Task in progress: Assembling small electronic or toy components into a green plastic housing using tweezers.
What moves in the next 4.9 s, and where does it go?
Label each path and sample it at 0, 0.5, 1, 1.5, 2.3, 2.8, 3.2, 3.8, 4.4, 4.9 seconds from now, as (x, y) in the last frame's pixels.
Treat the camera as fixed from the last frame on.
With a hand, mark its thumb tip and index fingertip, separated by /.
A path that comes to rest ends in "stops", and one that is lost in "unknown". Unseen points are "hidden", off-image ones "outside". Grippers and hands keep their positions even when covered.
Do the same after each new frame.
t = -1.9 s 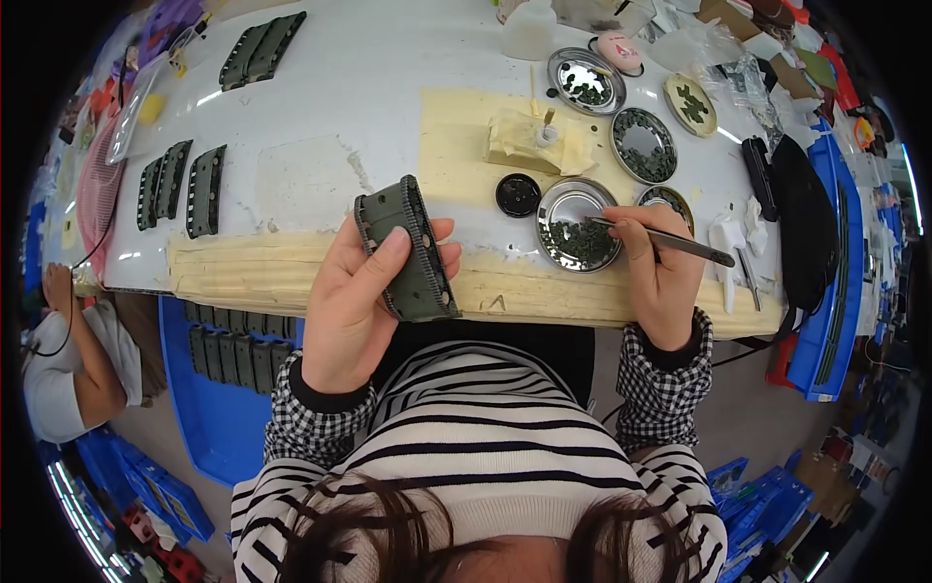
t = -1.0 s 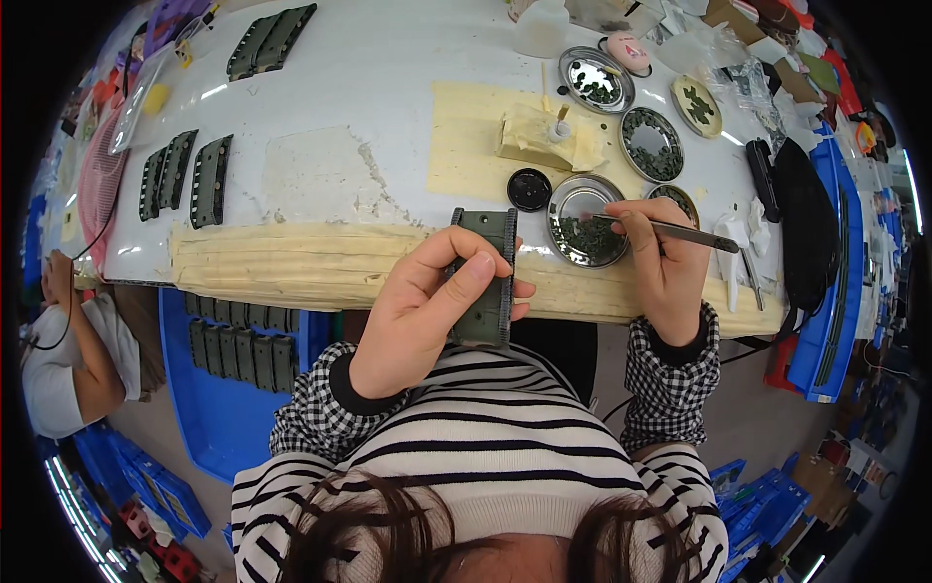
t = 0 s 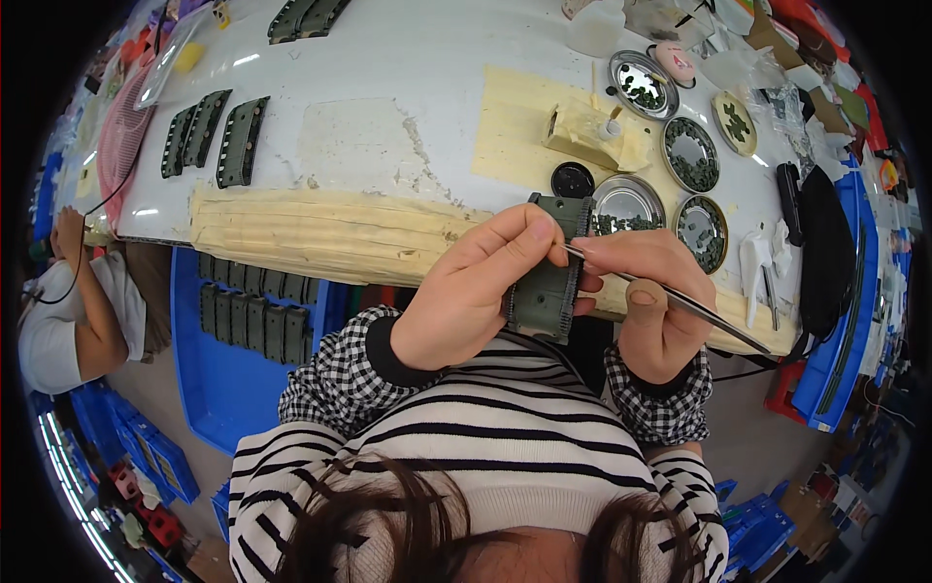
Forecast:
green toy tank hull: (549, 270) (548, 268) (545, 267) (466, 229) (479, 217) (481, 217) (481, 216) (485, 218) (487, 223) (491, 227)
metal tweezers: (671, 296) (666, 294) (672, 288) (659, 212) (662, 287) (660, 284) (653, 290) (648, 304) (647, 336) (650, 336)
tiny green plastic part: (564, 245) (554, 242) (561, 235) (575, 184) (545, 227) (549, 228) (546, 229) (546, 236) (546, 253) (551, 259)
left hand: (536, 217)/(555, 258) (533, 214)/(556, 254) (525, 218)/(563, 217) (479, 225)/(487, 163) (466, 203)/(487, 165) (473, 204)/(493, 169) (475, 205)/(491, 173) (475, 205)/(495, 169) (477, 210)/(503, 169) (479, 213)/(507, 170)
right hand: (619, 280)/(592, 247) (610, 280)/(589, 243) (630, 264)/(604, 241) (612, 188)/(601, 180) (620, 267)/(586, 242) (610, 262)/(579, 242) (599, 265)/(576, 242) (585, 283)/(577, 250) (574, 324)/(567, 281) (587, 331)/(585, 279)

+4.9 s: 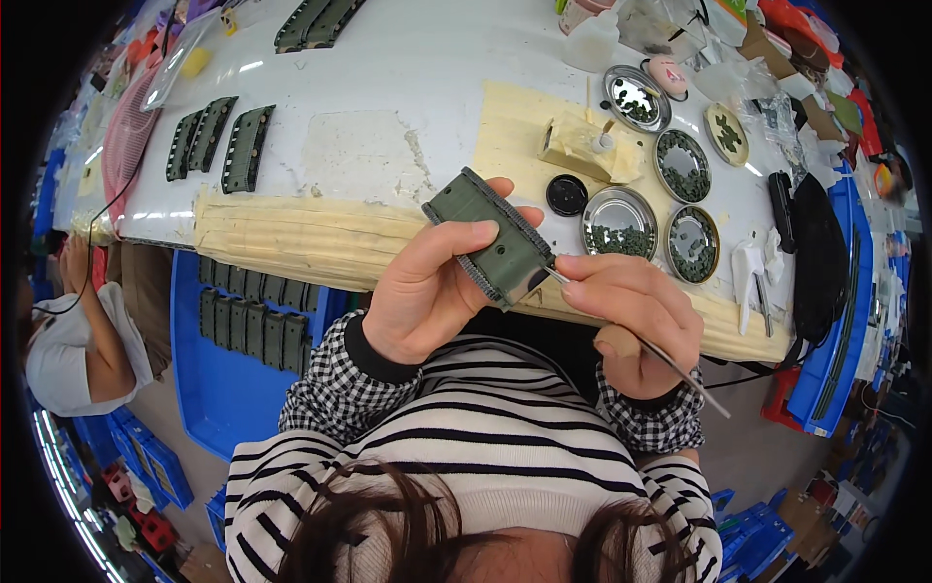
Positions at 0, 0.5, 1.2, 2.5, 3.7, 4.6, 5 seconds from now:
green toy tank hull: (488, 238) (482, 232) (547, 264) (545, 270) (495, 213) stops
metal tweezers: (641, 340) (680, 260) (655, 335) (653, 302) (668, 284) (628, 317) (625, 334)
tiny green plastic part: hidden hidden (570, 251) (551, 242) (562, 229) (528, 261) (528, 267)
left hand: (477, 224)/(504, 183) (489, 229)/(499, 187) (546, 239)/(562, 263) (523, 225)/(564, 240) (478, 215)/(479, 147) (478, 211)/(477, 150) (474, 217)/(470, 152)
right hand: (580, 336)/(577, 286) (639, 240)/(633, 233) (582, 329)/(592, 268) (597, 280)/(582, 254) (624, 249)/(599, 239) (566, 288)/(551, 267) (563, 306)/(550, 279)

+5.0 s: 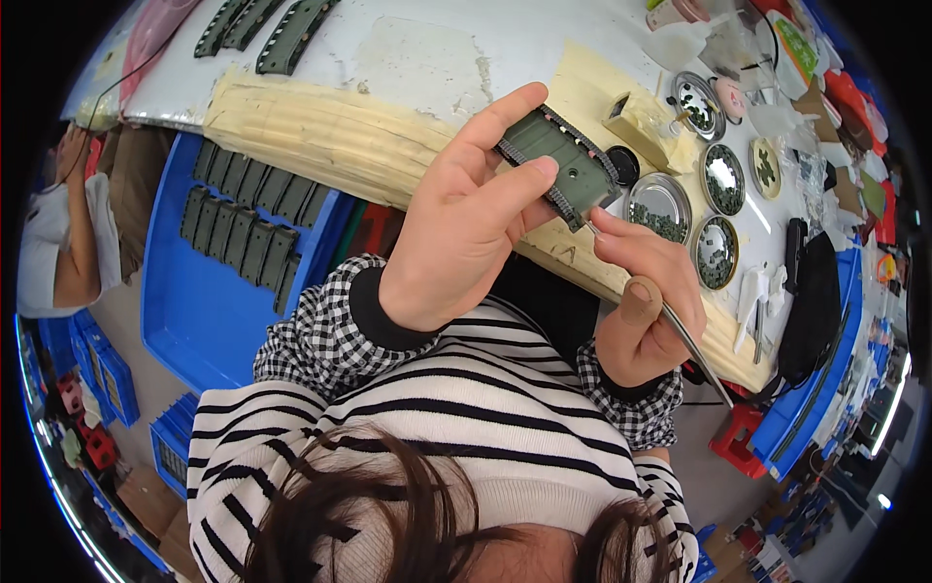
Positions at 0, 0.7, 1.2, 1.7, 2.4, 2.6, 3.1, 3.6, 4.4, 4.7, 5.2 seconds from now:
green toy tank hull: (559, 163) (437, 195) (463, 125) (502, 118) (520, 112) (504, 121) (665, 193) (715, 217) (670, 198) (667, 204) (660, 202)
metal tweezers: (667, 310) (634, 368) (671, 258) (695, 261) (700, 263) (702, 251) (735, 369) (741, 383) (710, 369) (702, 370) (698, 366)
tiny green plastic part: (585, 219) hidden hidden hidden hidden hidden (684, 263) (719, 279) (675, 262) (671, 264) (665, 261)
left hand: (545, 153)/(547, 94) (451, 225)/(395, 148) (501, 168)/(433, 85) (526, 153)/(468, 74) (547, 156)/(492, 66) (528, 153)/(463, 78) (655, 200)/(644, 100) (713, 217)/(715, 140) (667, 196)/(671, 121) (662, 203)/(669, 127) (653, 202)/(661, 127)
right hand: (613, 267)/(603, 237) (600, 340)/(553, 239) (650, 256)/(608, 160) (685, 261)/(633, 167) (698, 268)/(646, 167) (698, 245)/(639, 161) (714, 348)/(699, 287) (691, 352)/(725, 309) (648, 343)/(684, 293) (650, 330)/(683, 293) (646, 323)/(678, 290)

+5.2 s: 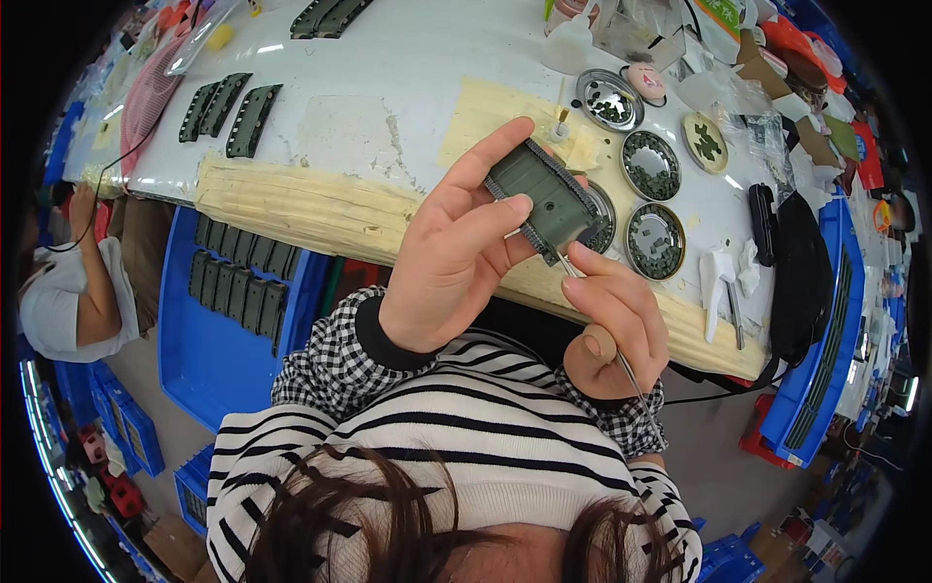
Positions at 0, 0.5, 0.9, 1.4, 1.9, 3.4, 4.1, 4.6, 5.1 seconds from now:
green toy tank hull: (542, 198) (540, 198) (529, 185) (516, 178) (506, 181) (499, 190) (471, 129) (464, 113) (479, 169)
metal tweezers: (617, 350) (666, 337) (624, 285) (604, 302) (605, 330) (567, 330) (653, 317) (630, 313) (649, 312)
left hand: (523, 200)/(536, 129) (511, 184)/(531, 133) (463, 149)/(517, 128) (445, 148)/(492, 121) (438, 145)/(488, 124) (432, 162)/(469, 131) (406, 109)/(466, 103) (410, 92)/(462, 92) (422, 144)/(440, 85)
right hand: (557, 317)/(568, 276) (643, 340)/(628, 272) (555, 263)/(603, 246) (517, 302)/(604, 222) (537, 288)/(542, 242) (534, 278)/(527, 239) (596, 296)/(620, 226) (583, 270)/(580, 198) (600, 294)/(585, 230)

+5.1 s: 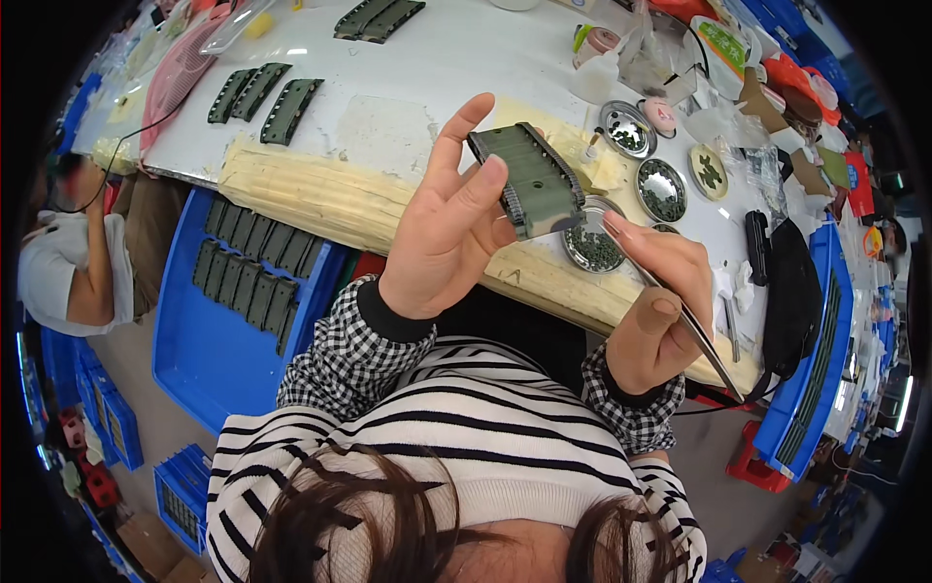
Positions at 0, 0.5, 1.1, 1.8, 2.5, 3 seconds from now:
green toy tank hull: (527, 179) (523, 180) (524, 180) (531, 233) (526, 271) (513, 244)
metal tweezers: (676, 303) (650, 298) (646, 297) (641, 300) (716, 257) (670, 197)
left hand: (487, 148)/(495, 101) (493, 157)/(482, 105) (494, 160)/(483, 109) (520, 245)/(449, 142) (527, 289)/(547, 237) (520, 268)/(529, 212)
right hand: (637, 286)/(623, 236) (598, 272)/(595, 229) (592, 269)/(590, 229) (539, 314)/(614, 274) (703, 215)/(700, 205) (657, 199)/(665, 196)

